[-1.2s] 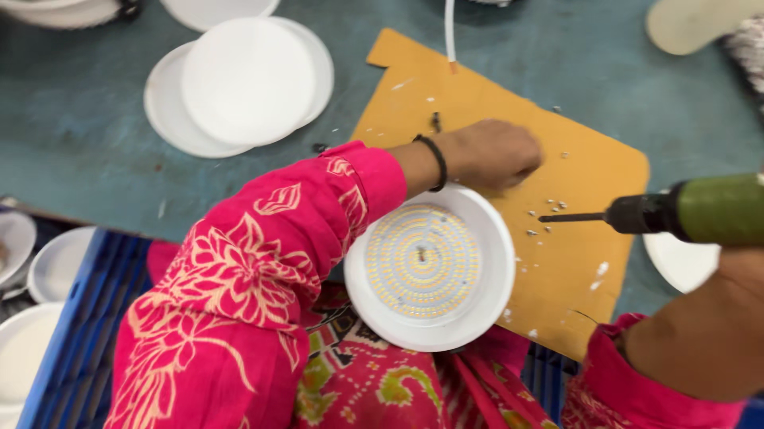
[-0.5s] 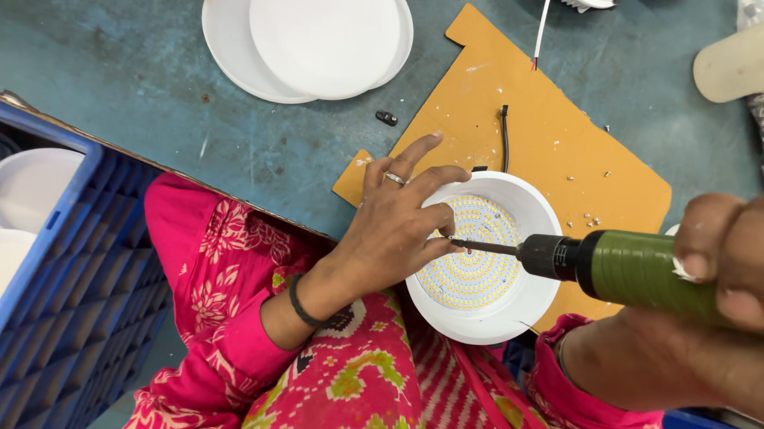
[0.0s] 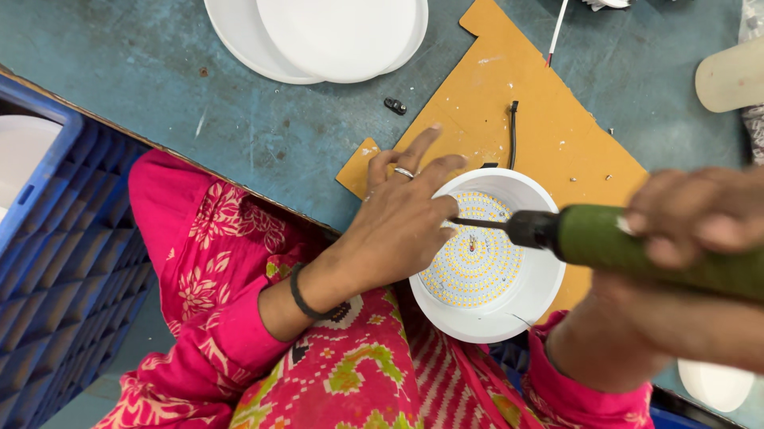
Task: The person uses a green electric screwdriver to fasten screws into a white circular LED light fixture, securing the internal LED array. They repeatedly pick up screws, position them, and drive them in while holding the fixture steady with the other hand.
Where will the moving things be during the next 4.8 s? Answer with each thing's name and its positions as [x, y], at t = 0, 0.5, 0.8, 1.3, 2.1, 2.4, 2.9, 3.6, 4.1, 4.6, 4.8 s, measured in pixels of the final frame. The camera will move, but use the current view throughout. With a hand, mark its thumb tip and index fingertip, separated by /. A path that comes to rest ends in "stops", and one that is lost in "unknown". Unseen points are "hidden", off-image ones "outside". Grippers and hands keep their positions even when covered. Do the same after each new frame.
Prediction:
green electric screwdriver: [603, 237] [565, 214] [561, 214] outside [720, 366] [721, 398] [709, 387] [637, 329] [633, 335] [619, 333] [620, 327]
small metal screw: hidden hidden hidden hidden hidden hidden [513, 299] [499, 279] stops
left hand: [449, 233]/[447, 222] [430, 220]/[437, 216] [429, 221]/[445, 211] [569, 224]/[561, 203] [559, 224]/[558, 222] [591, 247]/[579, 230] [506, 300]/[505, 288] [472, 283]/[496, 273] [488, 269]/[505, 260] [465, 299]/[499, 251] [465, 290]/[505, 248]
right hand: outside/[708, 256] outside/[638, 212] outside/[647, 192] outside outside outside outside outside/[726, 372] outside/[718, 371] outside/[687, 371] outside/[686, 360]

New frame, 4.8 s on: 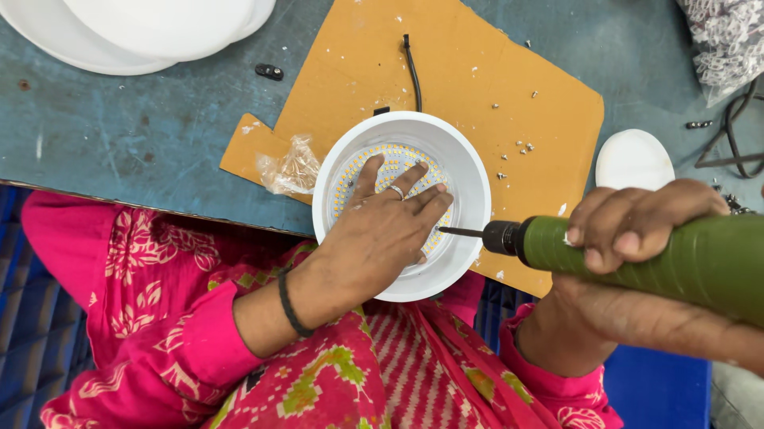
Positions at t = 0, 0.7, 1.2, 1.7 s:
left hand: [414, 248]/[441, 195] [418, 245]/[447, 190] [415, 235]/[449, 191] [427, 228]/[421, 226]
right hand: outside/[631, 263] outside/[646, 279] outside/[655, 268] unknown

